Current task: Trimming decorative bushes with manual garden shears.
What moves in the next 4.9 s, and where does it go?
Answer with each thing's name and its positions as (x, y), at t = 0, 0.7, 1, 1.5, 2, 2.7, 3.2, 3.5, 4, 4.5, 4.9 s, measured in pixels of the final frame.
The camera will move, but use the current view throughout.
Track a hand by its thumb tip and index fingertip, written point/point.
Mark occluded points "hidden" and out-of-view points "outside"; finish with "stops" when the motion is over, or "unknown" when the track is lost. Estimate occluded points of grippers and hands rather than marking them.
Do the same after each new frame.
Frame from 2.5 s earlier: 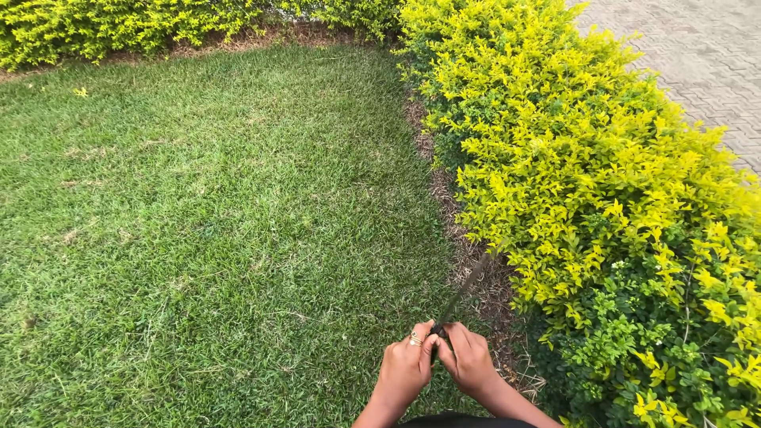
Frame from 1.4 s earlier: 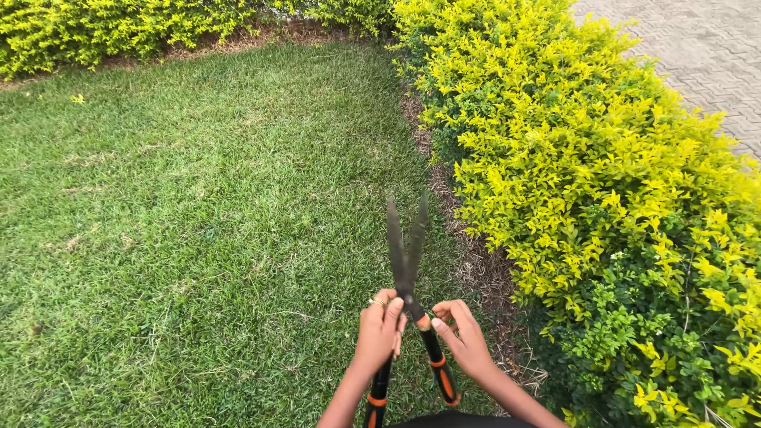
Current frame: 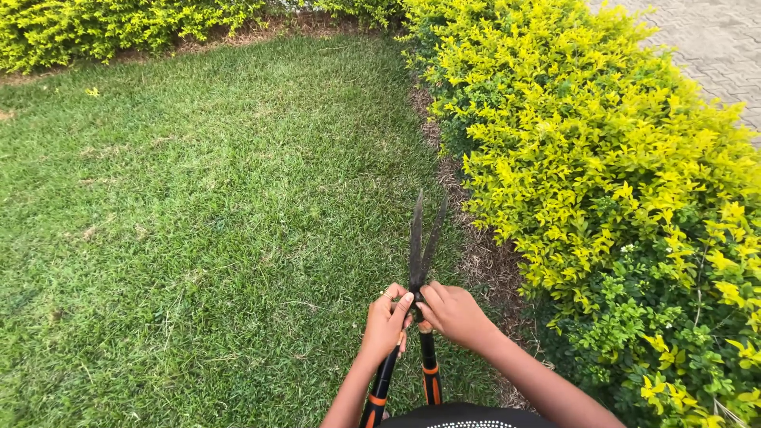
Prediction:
black and orange hedge shears: (415, 297) (435, 309) (444, 318) (449, 316) (415, 286) (401, 263) (424, 261) (451, 255) (493, 254) (517, 269) (549, 256)
left hand: (409, 298)/(411, 303) (428, 322)/(424, 307) (437, 333)/(434, 317) (440, 331)/(442, 316) (407, 294)/(409, 287) (381, 260)/(393, 269) (377, 333)/(395, 347) (410, 374)/(417, 357) unknown
right hand: (420, 306)/(426, 296) (446, 320)/(441, 326) (455, 326)/(445, 327) (462, 316)/(455, 333) (443, 339)/(433, 321) (445, 323)/(433, 313) (462, 320)/(452, 317) (482, 316)/(474, 313) (518, 317)/(511, 313) (531, 318)/(523, 316) (558, 313)/(550, 312)

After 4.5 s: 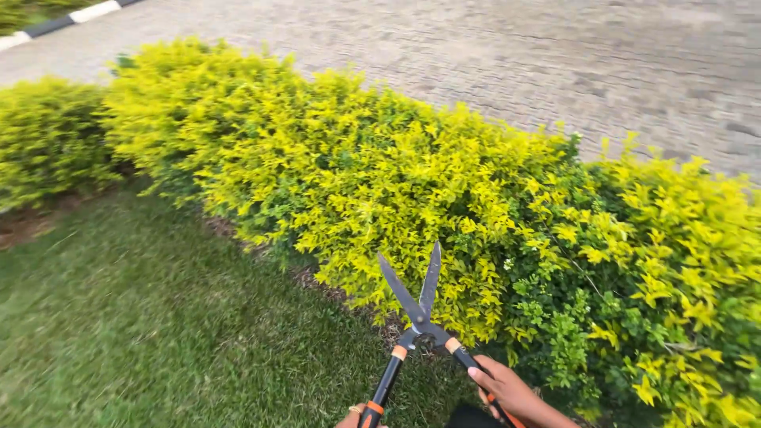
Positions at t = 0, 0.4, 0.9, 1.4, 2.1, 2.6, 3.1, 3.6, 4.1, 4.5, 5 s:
black and orange hedge shears: (421, 321) (439, 300) (451, 274) (450, 256) (467, 260) (491, 322) (501, 272) (498, 275) (510, 233) (490, 236) (484, 240)
left hand: (367, 407)/(374, 404) (393, 395)/(384, 383) (401, 360)/(395, 347) (417, 342)/(409, 336) (417, 350)/(419, 336) (392, 366)/(401, 347) (456, 354)/(453, 344) (419, 331)/(421, 320) (461, 297)/(456, 292) (462, 315)/(455, 310) (441, 327)/(440, 321)
right hand: (473, 373)/(465, 374) (489, 353)/(481, 354) (496, 327)/(487, 324) (485, 302)/(479, 301) (499, 312)/(493, 309) (528, 398)/(523, 389) (504, 324)/(500, 325) (525, 337)/(518, 334) (526, 279)/(522, 277) (501, 283)/(496, 284) (514, 288)/(507, 290)

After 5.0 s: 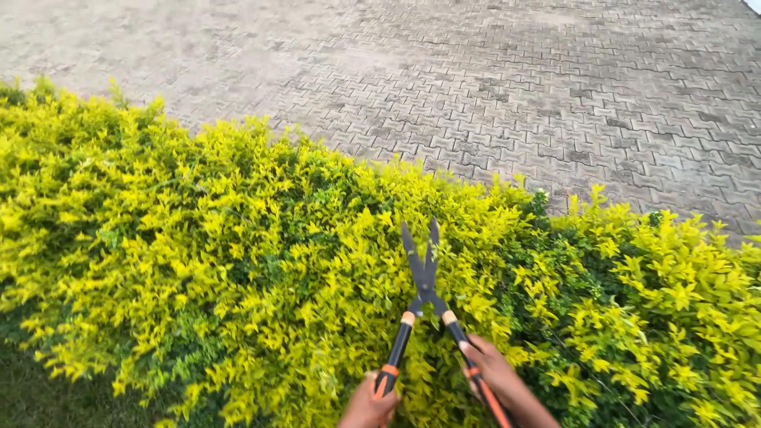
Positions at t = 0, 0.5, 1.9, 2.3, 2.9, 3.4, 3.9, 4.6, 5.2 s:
black and orange hedge shears: (426, 290) (430, 309) (475, 315) (461, 283) (439, 283) (472, 346) (493, 373) (508, 344) outside
left hand: (394, 397)/(392, 388) (378, 403)/(376, 387) (406, 406)/(405, 385) (408, 352)/(401, 351) (411, 369)/(408, 371) unknown
right hand: (465, 348)/(458, 348) (469, 372)/(458, 367) (525, 383)/(514, 381) (496, 334)/(491, 337) (453, 337)/(449, 339) outside/(510, 417) outside outside/(511, 417) outside

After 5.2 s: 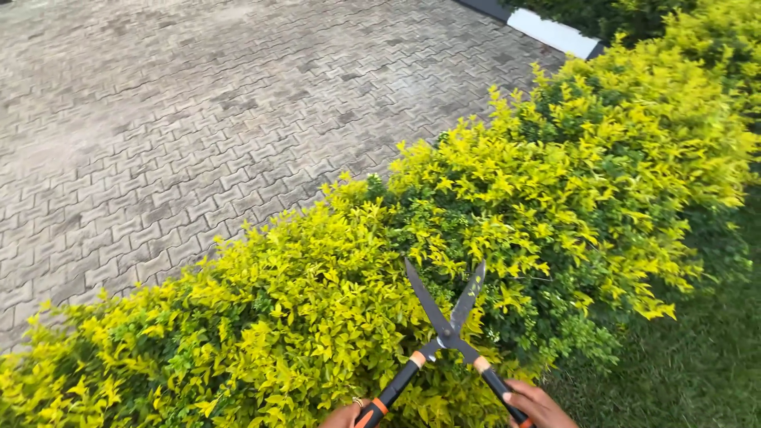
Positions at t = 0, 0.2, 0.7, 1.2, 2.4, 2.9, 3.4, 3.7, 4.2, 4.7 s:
black and orange hedge shears: (448, 335) (455, 333) (434, 302) (440, 305) (457, 256) (477, 264) (456, 241) (440, 231) (469, 221) (482, 193)
left hand: (369, 415)/(379, 411) (390, 426)/(390, 410) (438, 409)/(424, 396) (429, 425)/(417, 406) (469, 352)/(459, 348) unknown
right hand: (510, 401)/(496, 393) (507, 396)/(497, 397) (474, 359)/(469, 356) (511, 357)/(498, 354) (498, 300)/(493, 301) (535, 313)/(523, 309) (503, 274)/(502, 280) (485, 267)/(478, 270) (532, 250)/(519, 253) (531, 218)/(523, 224)

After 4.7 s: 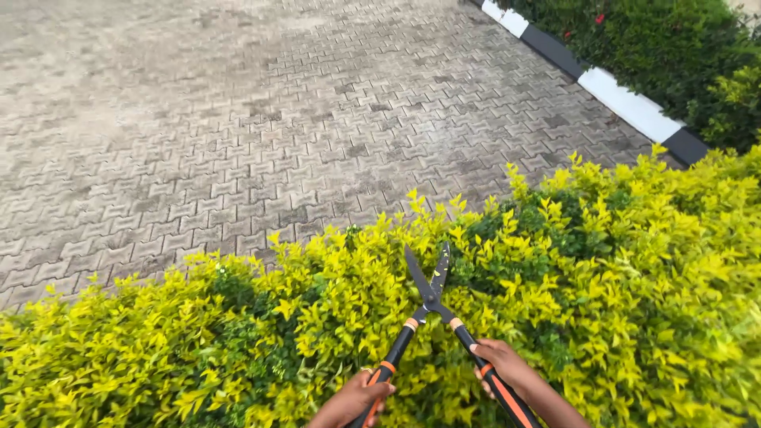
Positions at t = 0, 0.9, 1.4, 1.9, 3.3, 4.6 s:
black and orange hedge shears: (430, 300) (424, 263) (447, 285) (490, 364) (489, 336) (417, 317)
left hand: (390, 391)/(384, 386) (426, 344)/(421, 345) unknown
right hand: (477, 349)/(469, 350) (451, 307)/(449, 314) (476, 348)/(468, 342) outside (510, 410)/(503, 398) (461, 384)/(452, 376)

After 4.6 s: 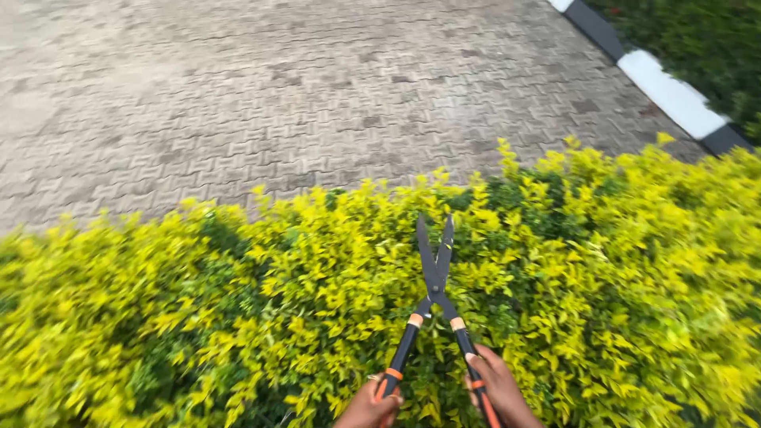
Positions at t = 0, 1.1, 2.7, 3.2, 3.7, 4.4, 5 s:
black and orange hedge shears: (435, 291) (316, 316) (112, 423) (116, 410) (99, 381) (137, 366) (139, 361)
left hand: (398, 402)/(398, 382) outside/(316, 416) unknown
right hand: (473, 359)/(464, 351) (374, 349)/(366, 347) (202, 391)/(194, 398) (203, 380)/(195, 384) (175, 386)/(170, 389) (190, 391)/(185, 388) (205, 376)/(200, 372)

